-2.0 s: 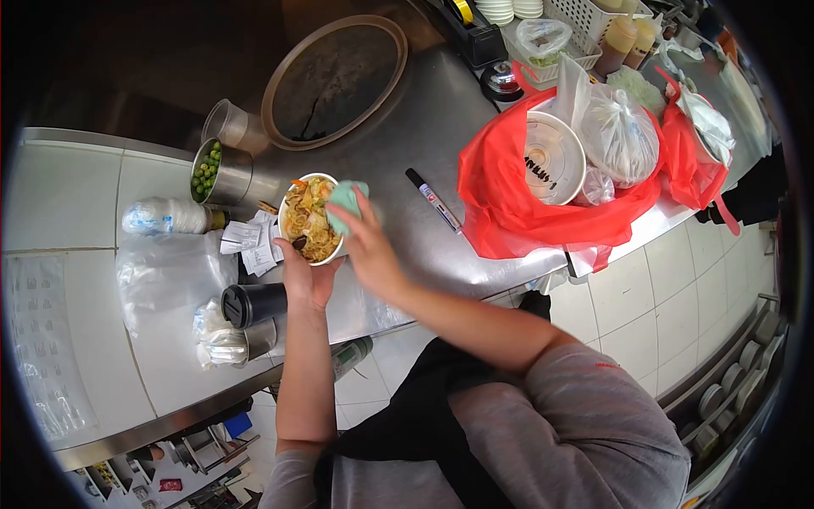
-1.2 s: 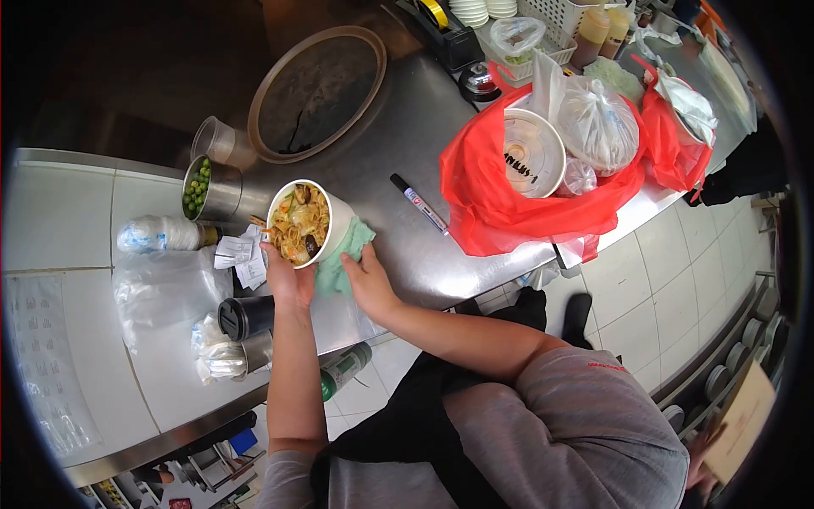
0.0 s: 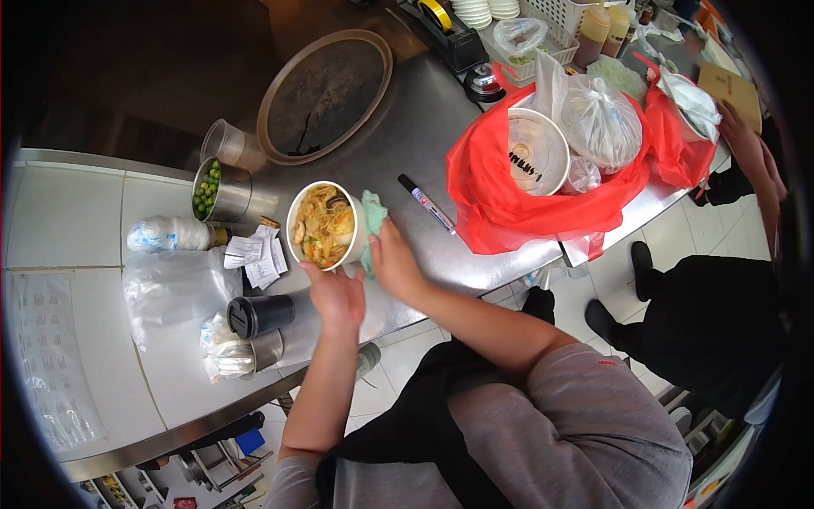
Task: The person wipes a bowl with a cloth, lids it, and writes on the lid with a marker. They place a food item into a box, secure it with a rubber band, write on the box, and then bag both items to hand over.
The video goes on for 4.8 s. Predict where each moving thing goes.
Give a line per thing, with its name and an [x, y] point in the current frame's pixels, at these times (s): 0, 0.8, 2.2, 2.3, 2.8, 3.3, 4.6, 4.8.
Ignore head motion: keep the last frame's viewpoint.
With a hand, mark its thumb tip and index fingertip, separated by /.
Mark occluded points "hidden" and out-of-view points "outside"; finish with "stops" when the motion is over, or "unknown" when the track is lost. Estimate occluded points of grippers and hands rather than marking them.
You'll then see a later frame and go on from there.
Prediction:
white paper bowl of noodles: [326, 227] [335, 215] [352, 233] stops
green cloth: [371, 227] [366, 183] [376, 302] [376, 307] [327, 284] [360, 292] [389, 296] [389, 296]
clear round plastic lid: hidden hidden hidden hidden hidden hidden [737, 217] [700, 244]
left hand: [295, 258]/[313, 234] [288, 225]/[319, 208] [325, 287]/[360, 263] [351, 308]/[383, 296] [323, 287]/[303, 271] [365, 282]/[353, 274] [651, 267]/[648, 259] [665, 234]/[650, 201]
right hand: [373, 231]/[373, 203] [379, 220]/[357, 191] [381, 318]/[360, 293] [383, 325]/[361, 300] [526, 319]/[526, 309] [654, 224]/[651, 225] [751, 225]/[749, 222] [719, 279]/[721, 277]

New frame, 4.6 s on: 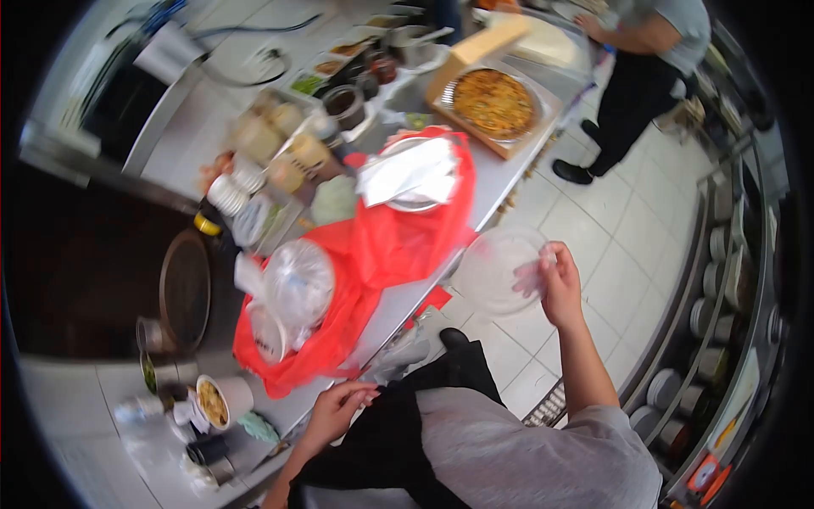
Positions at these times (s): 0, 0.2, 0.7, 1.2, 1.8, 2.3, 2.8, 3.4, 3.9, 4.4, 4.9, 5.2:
clear round plastic lid: [504, 270] [325, 396] [221, 444] [204, 408] [204, 411] [207, 406] stops
left hand: [360, 391]/[369, 380] [279, 402]/[286, 373] [220, 446]/[209, 434] [201, 406]/[199, 397] [201, 411]/[195, 401] [192, 395]/[197, 387] [190, 383]/[201, 380] [194, 382]/[197, 374] [195, 381]/[202, 374] [186, 387]/[190, 376] [199, 398]/[183, 382] [222, 409]/[202, 384]
right hand: [538, 262]/[536, 257] [360, 417]/[351, 419] [215, 425]/[205, 413] [191, 382]/[188, 379] [201, 386]/[190, 381] [200, 382]/[191, 377] [198, 381]/[195, 375] [199, 377]/[199, 371] [192, 380]/[192, 377] [192, 364]/[193, 359] [198, 367]/[195, 359] [181, 281]/[192, 275]

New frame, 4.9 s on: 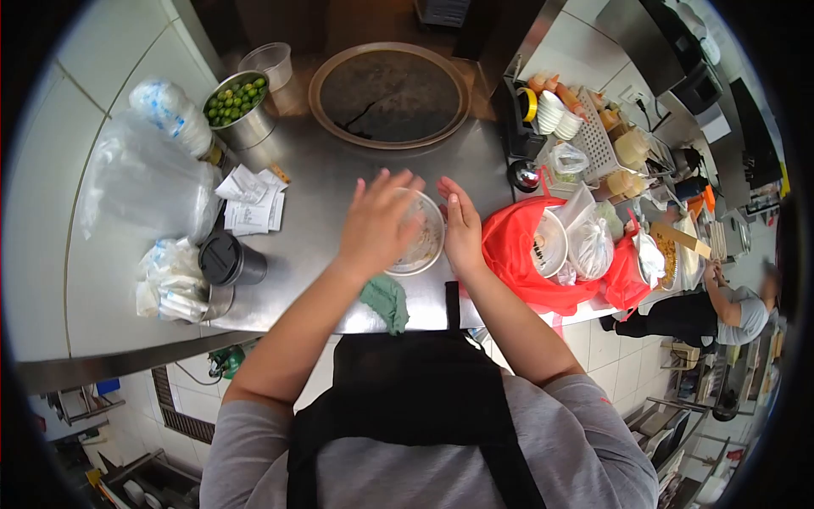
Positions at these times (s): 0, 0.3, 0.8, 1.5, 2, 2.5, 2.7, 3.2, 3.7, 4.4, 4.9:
marker with black cap: [449, 249] [449, 249] [449, 249] [449, 249] [449, 249] [449, 249] [449, 249] [453, 230] [464, 277] [441, 305] [430, 201]
strip of clear tape: hidden hidden [559, 146] [554, 197] [381, 205] [400, 227] [400, 226] hidden hidden hidden hidden
left hand: [421, 220]/[418, 180] [438, 261]/[449, 213] [509, 180]/[502, 142] [529, 143]/[512, 124] [305, 225]/[286, 236] [356, 236]/[337, 225] [345, 215]/[342, 203] [360, 210]/[359, 198] [423, 291]/[407, 278] [400, 302]/[402, 240] [360, 215]/[349, 211]
right hand: [452, 191]/[444, 176] [528, 121]/[527, 128] [559, 149]/[560, 163] [577, 239]/[583, 247] [467, 180]/[478, 186] [426, 212]/[424, 209] [439, 195]/[423, 194] [446, 231]/[454, 228] [431, 263]/[437, 267] [401, 311]/[398, 315] [395, 188]/[389, 193]

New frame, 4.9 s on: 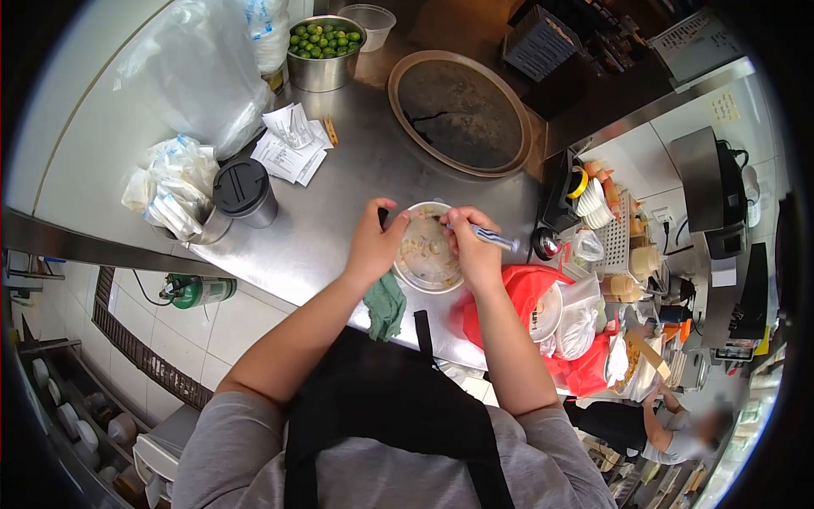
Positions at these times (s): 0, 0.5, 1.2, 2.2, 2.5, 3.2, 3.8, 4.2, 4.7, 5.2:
marker with black cap: [483, 234] [456, 213] [477, 212] [465, 219] [470, 216] [476, 213] [479, 211] [482, 211] [485, 210] [498, 245]
left hand: [404, 213]/[393, 204] [405, 212]/[400, 213] [406, 212]/[400, 215] [405, 212]/[399, 215] [405, 213]/[399, 216] [406, 213]/[400, 216] [405, 212]/[400, 216] [405, 212]/[400, 217] [405, 212]/[400, 217] [431, 244]/[421, 220]
right hand: [457, 207]/[446, 208] [426, 197]/[438, 220] [450, 192]/[455, 211] [431, 213]/[442, 218] [436, 210]/[448, 218] [441, 210]/[453, 219] [447, 206]/[460, 217] [450, 207]/[462, 218] [455, 206]/[467, 216] [465, 227]/[473, 241]

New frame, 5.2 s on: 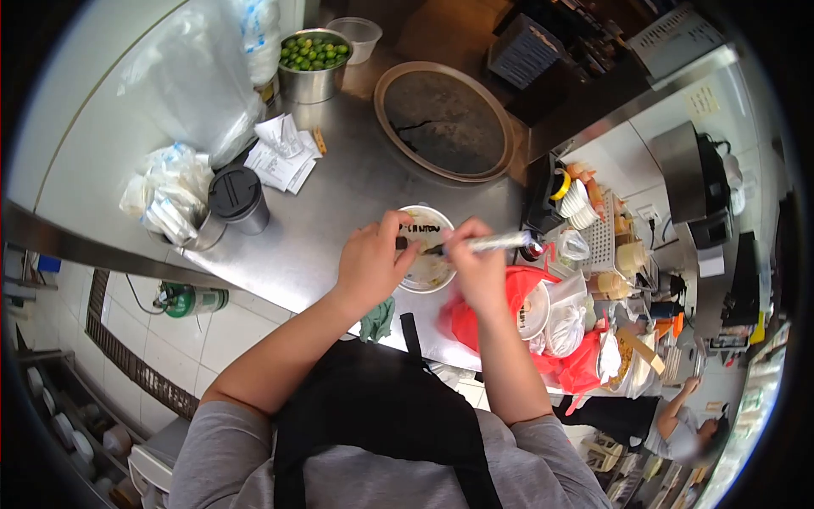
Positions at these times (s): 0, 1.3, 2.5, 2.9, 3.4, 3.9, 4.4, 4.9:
white paper bowl of noodles: [421, 249] [421, 249] [602, 417] [595, 387] [592, 384] [601, 395] [625, 397] [616, 363]
clear round plastic lid: [421, 248] [421, 248] [609, 427] [601, 397] [600, 392] [612, 404] [634, 405] [625, 366]
marker with black cap: [481, 243] [448, 284] [469, 246] stops
white napkin packet in plastic: [608, 356] [608, 356] [608, 356] [608, 356] [608, 356] [608, 356] [620, 325] [607, 327]
left hand: [416, 243]/[406, 221] [408, 238]/[404, 197] [585, 375]/[602, 355] [575, 383]/[572, 377] [564, 382]/[564, 376] [581, 375]/[588, 366] [609, 332]/[613, 326] [615, 348]/[625, 335]
right hand: [447, 225]/[455, 239] [451, 307]/[453, 297] [618, 425]/[614, 408] [615, 397]/[606, 381] [616, 391]/[606, 377] [625, 404]/[614, 390] [644, 405]/[636, 393] [638, 357]/[631, 347]

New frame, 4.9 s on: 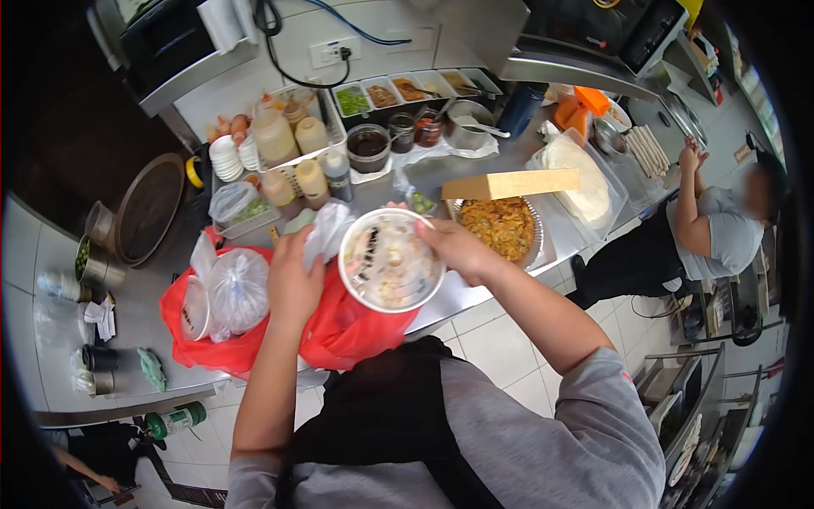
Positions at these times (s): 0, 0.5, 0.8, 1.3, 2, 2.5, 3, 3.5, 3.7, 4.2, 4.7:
cardboard takeout box: [501, 221] [501, 221] [501, 231] [542, 222] [385, 439] [141, 360] [130, 327] [133, 314] [132, 319] [115, 324] [115, 324]
foil pan of fried food: [499, 229] [499, 229] [500, 234] [539, 252] [394, 477] [154, 386] [142, 350] [140, 336] [139, 335] [115, 326] [130, 338]
left hand: [321, 258]/[311, 230] [465, 309]/[466, 295] [464, 233]/[455, 220] [487, 252]/[489, 230] [290, 464]/[301, 437] [131, 396]/[133, 378] [126, 365]/[126, 353] [122, 341]/[118, 334] [121, 340]/[119, 338] [97, 322]/[97, 322] [113, 339]/[112, 337]
right hand: [417, 220]/[404, 216] [550, 210]/[558, 200] [534, 204]/[538, 197] [592, 251]/[585, 245] [537, 465]/[530, 439] [178, 363]/[174, 337] [153, 339]/[140, 309] [159, 323]/[163, 316] [161, 330]/[167, 327] [133, 312]/[135, 318] [146, 329]/[151, 330]

